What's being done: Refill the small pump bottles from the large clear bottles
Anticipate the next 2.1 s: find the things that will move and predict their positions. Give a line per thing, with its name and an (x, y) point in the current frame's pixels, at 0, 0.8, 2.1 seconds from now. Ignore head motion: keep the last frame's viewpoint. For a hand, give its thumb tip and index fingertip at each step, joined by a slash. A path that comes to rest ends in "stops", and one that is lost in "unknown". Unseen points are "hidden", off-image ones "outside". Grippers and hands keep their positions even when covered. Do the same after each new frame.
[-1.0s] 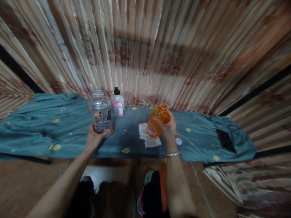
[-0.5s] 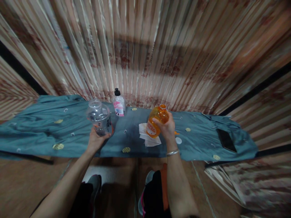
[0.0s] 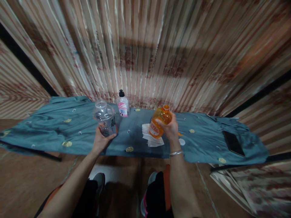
orange soap bottle: (161, 122) (158, 122) (155, 121)
left hand: (109, 127)/(106, 124) (141, 133)/(138, 124) (154, 124)/(153, 120)
right hand: (156, 120)/(166, 112) (167, 114)/(161, 112) (187, 115)/(182, 114)

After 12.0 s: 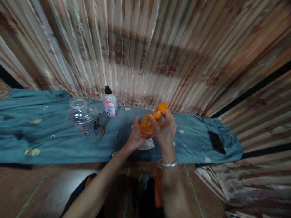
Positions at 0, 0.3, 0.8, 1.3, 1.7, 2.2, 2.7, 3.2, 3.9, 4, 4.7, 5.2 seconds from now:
orange soap bottle: (148, 125) (148, 123) (150, 122) (149, 124) (149, 124) (149, 123) (149, 123) (140, 123) (135, 125) (136, 125) (141, 122) (138, 120)
orange pump head: (161, 110) (158, 111) (159, 111) (158, 112) (157, 112) (158, 111) (147, 107) (137, 104) (134, 102) (136, 103) (146, 104) (144, 102)
white tissue: (146, 143) (146, 143) (146, 143) (146, 143) (146, 143) (146, 143) (146, 143) (146, 143) (153, 131) (156, 126) (147, 129) (152, 114)
left hand: (151, 130)/(143, 116) (154, 123)/(151, 111) (155, 124)/(152, 113) (152, 123)/(151, 114) (152, 123)/(151, 114) (153, 126)/(150, 113) (153, 129)/(148, 111) (145, 124)/(135, 111) (140, 126)/(128, 111) (142, 126)/(131, 112) (145, 128)/(136, 112) (141, 127)/(139, 118)
right hand: (151, 114)/(157, 115) (148, 116)/(156, 116) (154, 119)/(152, 117) (148, 116)/(156, 111) (148, 116)/(154, 113) (149, 115)/(152, 114) unknown

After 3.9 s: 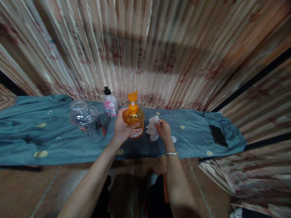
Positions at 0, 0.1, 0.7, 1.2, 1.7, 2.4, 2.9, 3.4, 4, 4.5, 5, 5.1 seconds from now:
orange soap bottle: (135, 123) (136, 123) (141, 121) (138, 119) (141, 119) (143, 121) (141, 118) (141, 118) (144, 117) (142, 116) (143, 118) (143, 118)
orange pump head: (133, 101) (135, 101) (145, 102) (143, 100) (145, 99) (147, 99) (145, 100) (147, 101) (148, 97) (145, 95) (149, 99) (149, 99)
white tissue: (153, 128) (155, 123) (147, 126) (151, 111) (150, 117) (149, 124) (153, 112) (154, 112) (148, 127) (147, 124) (157, 108) (157, 106)
left hand: (140, 123)/(128, 110) (142, 124)/(131, 111) (145, 126)/(136, 111) (141, 125)/(139, 116) (142, 136)/(133, 119) (137, 126)/(134, 118) (138, 123)/(136, 117) (140, 123)/(138, 117) (139, 124)/(138, 118) (138, 122)/(136, 117) (142, 124)/(138, 115) (143, 124)/(139, 115)
right hand: (156, 124)/(155, 124) (155, 119)/(156, 120) (153, 117)/(147, 117) (144, 121)/(146, 112) (149, 118)/(145, 114) (152, 121)/(146, 120) (145, 121)/(143, 117) (144, 121)/(145, 117) (145, 128)/(145, 125) (146, 124)/(145, 122) (152, 113)/(149, 111) (154, 110)/(149, 108)

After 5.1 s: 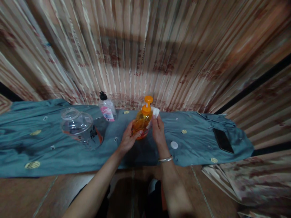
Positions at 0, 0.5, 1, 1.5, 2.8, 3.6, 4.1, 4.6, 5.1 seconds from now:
orange soap bottle: (142, 124) (143, 122) (139, 122) (135, 123) (125, 122) (135, 124) (137, 121) (152, 118) (169, 116)
orange pump head: (148, 104) (146, 104) (138, 100) (127, 96) (107, 94) (133, 100) (138, 99) (158, 98) (182, 96)
white tissue: (155, 113) (149, 132) (148, 138) hidden (139, 146) (152, 131) (157, 140) (155, 138) (152, 137)
right hand: (153, 115)/(148, 113) (152, 120)/(146, 124) (146, 121)/(142, 123) unknown

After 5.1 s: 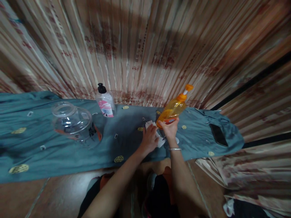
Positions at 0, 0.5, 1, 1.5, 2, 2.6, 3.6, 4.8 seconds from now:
white tissue: (155, 133) (151, 135) (141, 140) stops
small pink-labeled bottle with black cap: (105, 102) (105, 102) (105, 102) (105, 102) (105, 102) (118, 117) (126, 132) (133, 132)
left hand: (161, 135)/(159, 128) (150, 137)/(150, 131) (140, 143)/(142, 131) (136, 147)/(135, 131) (124, 144)/(121, 130) (128, 142)/(107, 123) (129, 144)/(120, 125) (132, 145)/(125, 126)
right hand: (159, 121)/(173, 116) (159, 120)/(175, 115) (161, 123)/(179, 117) (160, 121)/(165, 114) (99, 94)/(108, 84) (117, 104)/(125, 100) (116, 130)/(128, 118) (133, 130)/(136, 117)

